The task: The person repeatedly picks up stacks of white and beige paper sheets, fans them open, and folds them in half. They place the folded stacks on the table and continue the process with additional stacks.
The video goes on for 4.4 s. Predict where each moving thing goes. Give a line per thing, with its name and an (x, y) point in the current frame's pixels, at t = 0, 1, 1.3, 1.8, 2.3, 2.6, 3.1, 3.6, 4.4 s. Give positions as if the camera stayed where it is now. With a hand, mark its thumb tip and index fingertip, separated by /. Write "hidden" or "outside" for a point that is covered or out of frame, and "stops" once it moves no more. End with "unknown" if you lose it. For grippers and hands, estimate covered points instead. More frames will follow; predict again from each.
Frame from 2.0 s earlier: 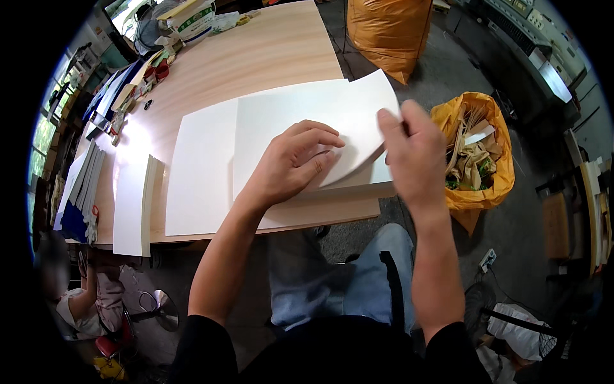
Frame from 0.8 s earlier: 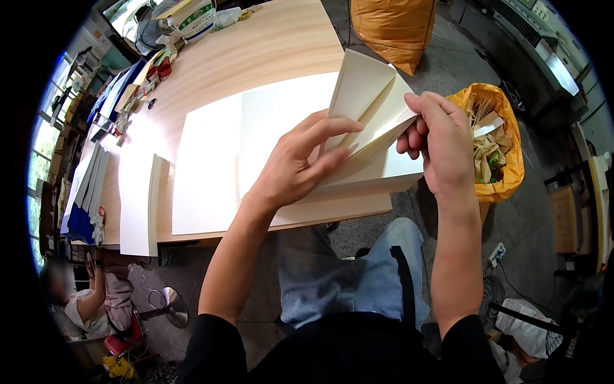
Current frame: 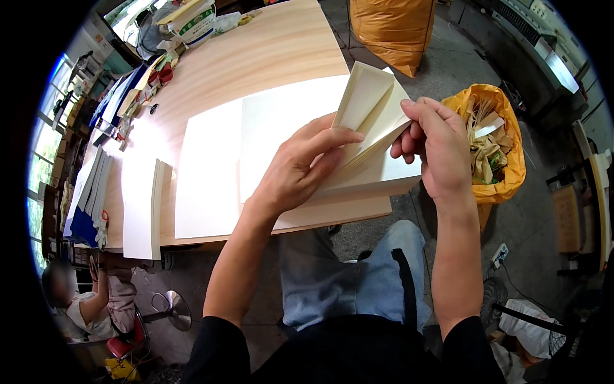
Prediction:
stack of white paper sheets: (307, 115) (316, 111) (315, 110) (318, 108) (318, 104) (322, 104) (322, 107) stops
left hand: (343, 154)/(358, 134) (349, 178)/(359, 131) (338, 148)/(356, 118) (347, 175)/(353, 137) (333, 151)/(361, 130) (347, 173)/(357, 142) (341, 161)/(364, 132) (335, 159)/(354, 143) (348, 174)/(354, 138)
right hand: (407, 99)/(418, 129) (409, 100)/(415, 134) (403, 105)/(408, 136) (409, 103)/(408, 132) (405, 106)/(409, 134) (410, 104)/(411, 132) (411, 158)/(427, 174) (400, 115)/(405, 137) (411, 109)/(415, 140)

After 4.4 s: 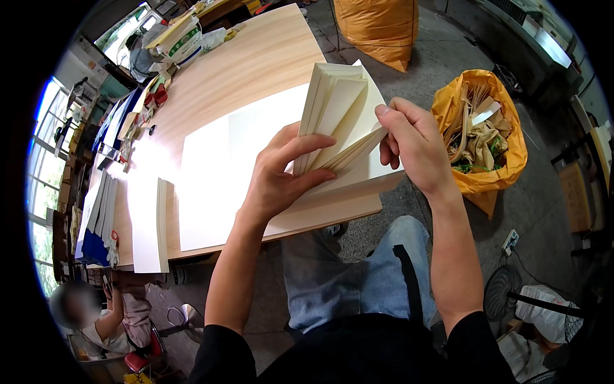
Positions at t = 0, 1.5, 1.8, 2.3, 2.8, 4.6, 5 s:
stack of white paper sheets: (293, 117) (296, 119) (296, 121) (294, 118) (300, 116) (312, 136) (309, 123)
left hand: (332, 176)/(332, 140) (326, 167)/(340, 148) (331, 178)/(338, 144) (326, 166)/(343, 148) (335, 179)/(343, 147) (255, 151)/(253, 136) (251, 147)/(249, 130)
right hand: (382, 104)/(391, 135) (381, 106)/(390, 135) (382, 109)/(391, 136) (385, 111)/(393, 136) (389, 113)/(395, 140) (375, 126)/(381, 103) (376, 122)/(380, 103)

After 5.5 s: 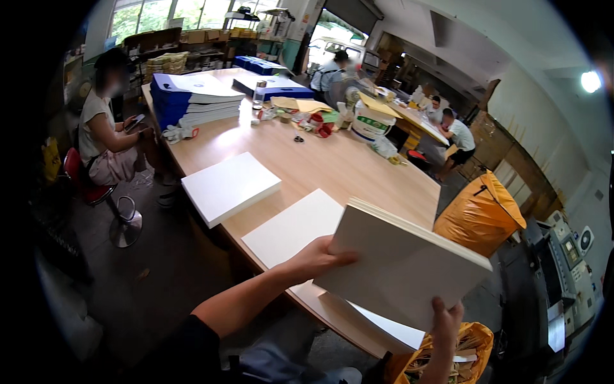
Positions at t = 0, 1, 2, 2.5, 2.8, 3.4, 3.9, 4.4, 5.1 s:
stack of white paper sheets: (398, 267) (276, 236) (287, 228) stops
stack of white paper sheets: (395, 328) (395, 328) (395, 328) (397, 301) (396, 302) (402, 304) (400, 299) (393, 292) (454, 276)
left hand: (357, 258)/(362, 256) (252, 247)/(256, 248) (322, 252)/(322, 240) (320, 260)/(322, 256) (315, 255)/(318, 253) (325, 260)/(323, 242) (338, 242)/(342, 249) (351, 251)/(348, 261) (456, 221)/(442, 238)
right hand: (434, 299)/(437, 291) (332, 365)/(327, 361) (403, 357)/(407, 349) (411, 357)/(412, 349) (413, 357)/(411, 348) (419, 350)/(417, 337) (412, 340)/(408, 339) (419, 344)/(414, 340) (461, 336)/(454, 332)

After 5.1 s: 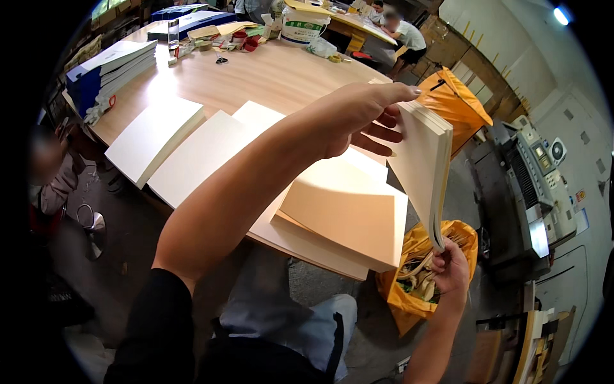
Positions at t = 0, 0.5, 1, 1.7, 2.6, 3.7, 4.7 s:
stack of white paper sheets: (424, 168) (351, 207) (355, 205) (350, 212) (348, 210) (367, 209) (371, 203)
left hand: (415, 92)/(399, 117) (301, 181)/(305, 183) (340, 218)/(347, 209) (321, 156)/(310, 151) (323, 155)/(315, 151) (359, 231)/(370, 228) (357, 253)/(373, 217)
right hand: (445, 240)/(436, 236) (410, 257)/(405, 249) (401, 258)/(400, 252) (389, 273)/(399, 271) (387, 269)/(398, 276) (416, 236)/(409, 254) (427, 216)/(423, 240)

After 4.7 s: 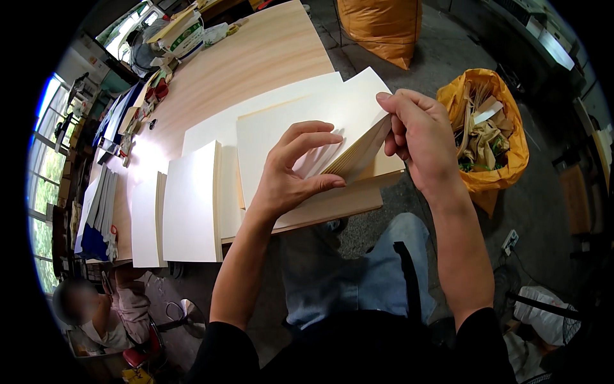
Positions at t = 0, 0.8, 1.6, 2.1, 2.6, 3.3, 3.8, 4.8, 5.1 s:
stack of white paper sheets: (312, 130) (299, 131) (297, 129) (297, 129) (298, 126) (292, 132) (300, 126) stops
left hand: (343, 188)/(335, 137) (348, 180)/(342, 140) (330, 158)/(339, 138) (347, 181)/(339, 142) (332, 163)/(340, 136) (331, 157)/(342, 129) (340, 174)/(343, 141) (337, 169)/(347, 141) (337, 168)/(351, 148)
right hand: (381, 93)/(399, 125) (380, 94)/(396, 124) (376, 96)/(393, 124) (378, 93)/(395, 124) (380, 99)/(390, 130) (375, 102)/(390, 134) (393, 97)/(402, 131) (380, 107)/(391, 137) (388, 106)/(398, 135)

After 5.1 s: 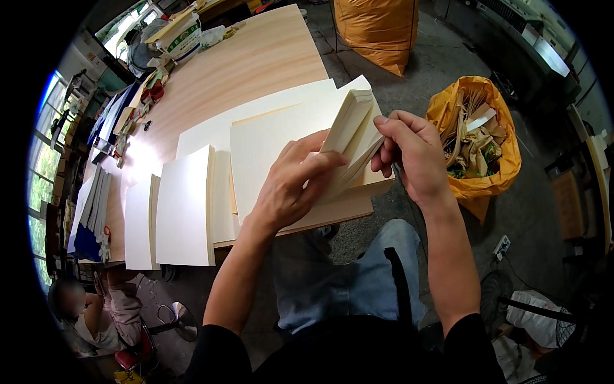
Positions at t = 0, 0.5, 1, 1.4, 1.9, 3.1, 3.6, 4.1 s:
stack of white paper sheets: (297, 134) (297, 133) (298, 136) (300, 132) (302, 134) (305, 135) (309, 131) (290, 145)
left hand: (329, 175)/(343, 156) (337, 188)/(337, 157) (326, 172)/(350, 155) (337, 190)/(343, 158) (327, 174)/(350, 157) (326, 173)/(354, 158) (335, 189)/(350, 163) (355, 194)/(374, 169)
right hand: (380, 115)/(390, 143) (391, 110)/(393, 146) (380, 125)/(391, 151) (380, 119)/(386, 146) (378, 130)/(383, 153) (387, 136)/(386, 155) (392, 125)/(382, 144) (380, 117)/(360, 125)

